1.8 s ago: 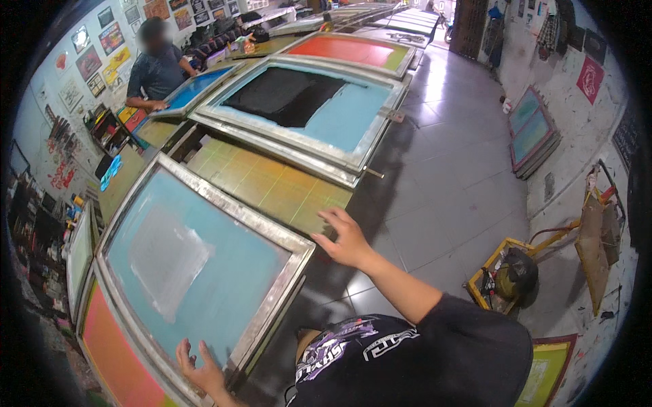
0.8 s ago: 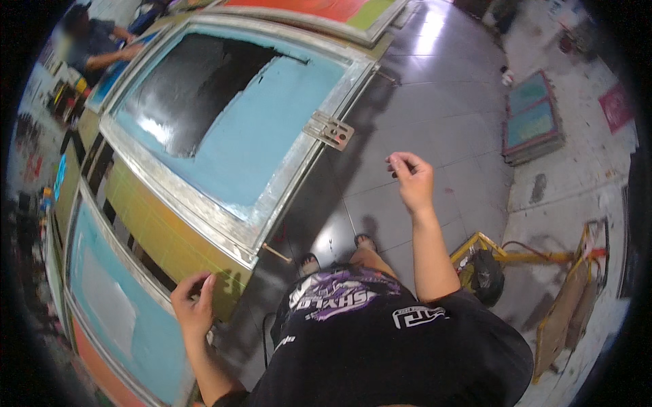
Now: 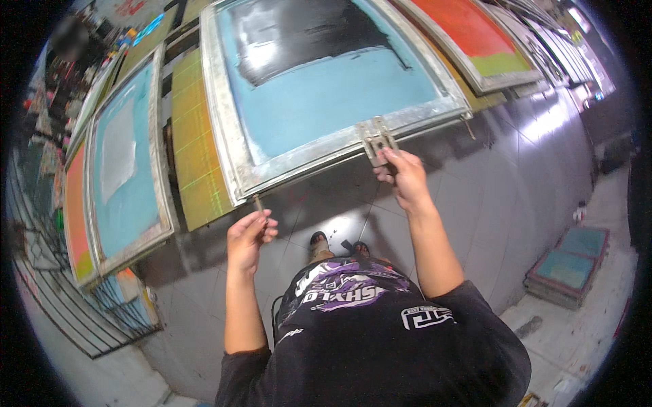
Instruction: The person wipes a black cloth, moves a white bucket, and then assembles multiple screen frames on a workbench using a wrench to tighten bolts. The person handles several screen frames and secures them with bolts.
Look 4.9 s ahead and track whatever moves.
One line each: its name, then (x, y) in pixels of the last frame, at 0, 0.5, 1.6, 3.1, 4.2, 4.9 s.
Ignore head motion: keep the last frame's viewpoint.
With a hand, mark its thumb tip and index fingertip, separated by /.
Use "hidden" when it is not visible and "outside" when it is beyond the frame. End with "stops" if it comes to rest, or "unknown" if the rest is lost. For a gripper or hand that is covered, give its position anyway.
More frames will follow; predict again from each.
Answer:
blue screen frame with black patch: (321, 71) (313, 51) (325, 57) (272, 44) stops
left hand: (263, 218)/(268, 213) (262, 218)/(270, 212) (264, 202)/(271, 208) (421, 174)/(421, 177) (541, 142)/(538, 145) (549, 86)/(547, 85)
right hand: (388, 150)/(377, 156) (393, 149)/(384, 156) (390, 152)/(376, 158) (505, 206)/(501, 208) (565, 194)/(563, 194) (569, 109)/(568, 110)

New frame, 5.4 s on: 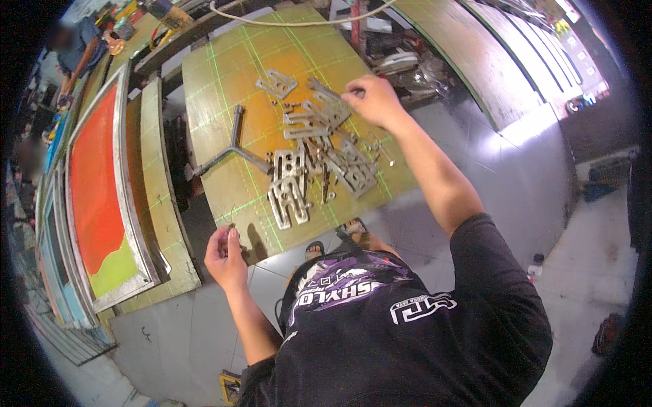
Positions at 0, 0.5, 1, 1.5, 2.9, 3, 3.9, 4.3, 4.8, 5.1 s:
small metal wrench: (331, 92) (326, 88) (210, 132) (179, 347) (93, 341) (93, 341) (97, 336) (98, 339) (93, 349) (92, 349)
left hand: (233, 230)/(229, 226) (228, 260)/(219, 256) (226, 384)/(225, 380) (222, 397)/(224, 394) (108, 336)/(109, 334) (108, 336)/(109, 334) (109, 335)/(110, 333) (103, 341)/(103, 339) (106, 347)/(104, 344) (100, 343)/(98, 342)
right hand: (346, 98)/(350, 92) (346, 95)/(347, 91) (231, 127)/(238, 130) (183, 342)/(180, 336) (102, 335)/(100, 331) (102, 335)/(100, 331) (107, 330)/(104, 326) (108, 335)/(107, 331) (92, 341)/(90, 334) (96, 341)/(96, 337)

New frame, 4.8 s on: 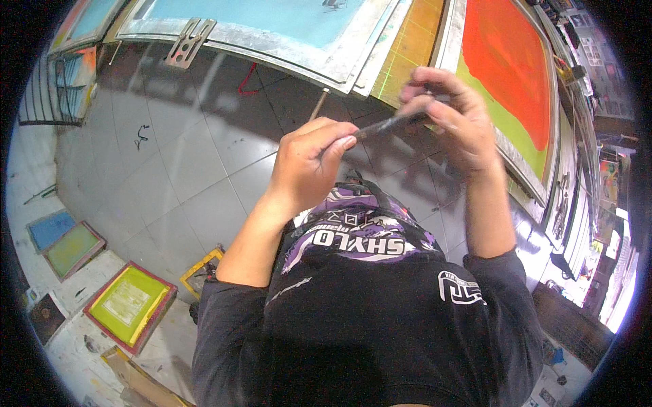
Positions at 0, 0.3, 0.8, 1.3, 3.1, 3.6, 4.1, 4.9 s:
blue screen frame with black patch: (270, 15) (270, 15) (270, 15) (270, 15) (290, 29) (288, 16) (305, 13) (304, 10)
small metal wrench: (389, 123) (377, 112) (353, 85) (352, 88) (360, 107) (365, 94) (347, 99) (340, 91)
left hand: (349, 141)/(353, 131) (337, 113)/(333, 105) (335, 105)/(335, 113) (335, 106)/(336, 107) (264, 52)/(263, 32) (268, 39)/(257, 38) (255, 33)/(243, 44) (258, 36)/(241, 46)
right hand: (417, 112)/(407, 89) (419, 126)/(408, 112) (393, 89)/(375, 78) (390, 98)/(380, 90) (390, 124)/(390, 115) (401, 86)/(394, 75) (403, 156)/(392, 148) (403, 101)/(405, 115)

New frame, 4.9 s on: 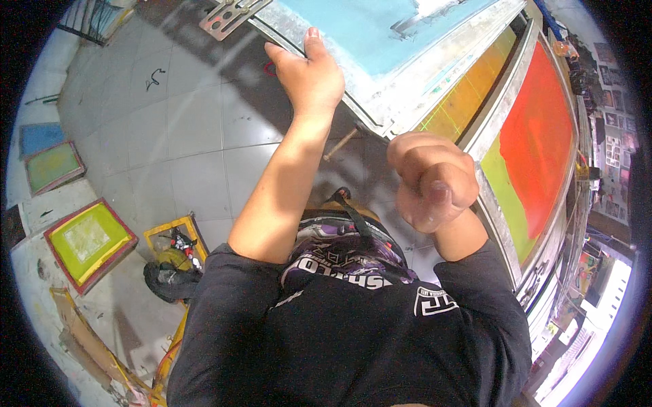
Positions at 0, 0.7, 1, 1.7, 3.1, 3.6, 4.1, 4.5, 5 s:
blue screen frame with black patch: (372, 25) outside stops
small metal wrench: (381, 140) (435, 155) (455, 206) (453, 228) (439, 214) (431, 210) (425, 208) stops
long metal bolt: (341, 144) (341, 144) (364, 144) (363, 139) (355, 141) stops
left hand: (312, 31)/(289, 34) (325, 105)/(317, 93) (367, 140)/(363, 129) (358, 123)/(359, 125) (345, 136)/(327, 121) (345, 143)/(338, 136) (348, 142)/(343, 136) (356, 142)/(345, 129) (343, 143)/(335, 114)
right hand: (444, 187)/(433, 189) (514, 100)/(477, 128) (506, 173)/(480, 196) (489, 187)/(469, 211) (467, 158)/(454, 184) (460, 147)/(447, 174) (456, 143)/(446, 170) stops

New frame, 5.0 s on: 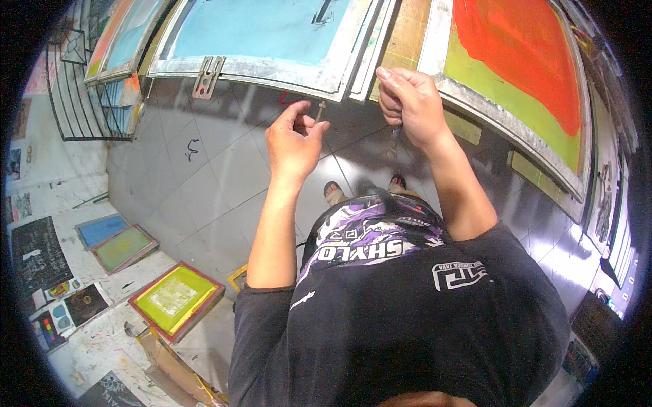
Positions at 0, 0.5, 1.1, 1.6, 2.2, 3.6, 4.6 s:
small metal wrench: (394, 137) (392, 138) (389, 136) (391, 136) (389, 142) (425, 166) (308, 148)
long metal bolt: (319, 114) (321, 113) (319, 114) (320, 110) (320, 117) (312, 115) (242, 159)
left hand: (320, 124)/(304, 106) (318, 119)/(305, 110) (320, 124)/(315, 117) (323, 120)/(319, 111) (325, 121)/(320, 116) (307, 121)/(302, 126) (247, 162)/(269, 162)
right hand: (383, 70)/(392, 96) (380, 69)/(390, 95) (373, 69)/(384, 94) (376, 70)/(380, 94) (383, 72)/(395, 99) (405, 92)/(407, 120) (282, 175)/(263, 149)

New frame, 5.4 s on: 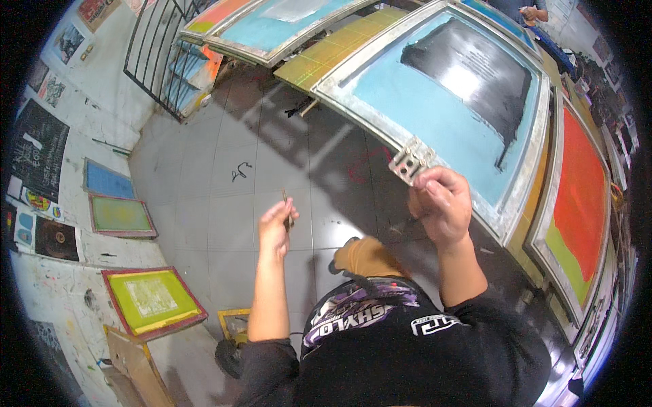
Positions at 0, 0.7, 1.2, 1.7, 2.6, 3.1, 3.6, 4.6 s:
small metal wrench: (416, 218) (363, 125) (308, 91) (299, 87) (308, 87) (298, 81) (288, 75) (343, 81)
long metal bolt: (287, 207) (315, 77) (310, 75) stops
long metal bolt: (309, 107) (309, 107) (314, 108) (315, 111) (319, 112) (329, 120) (310, 104) (313, 116)
left hand: (289, 202)/(289, 200) (313, 84)/(306, 80) (319, 124)/(322, 129) (318, 124)/(323, 129) (322, 123)/(319, 124) (326, 138)/(324, 134) (314, 118)/(312, 110) (326, 127)/(316, 110)
right hand: (431, 185)/(419, 184) (412, 106)/(400, 114) (311, 79)/(312, 98) (302, 76)/(309, 92) (318, 70)/(324, 92) (277, 76)/(289, 85) (282, 33)/(285, 46) (380, 53)/(365, 69)

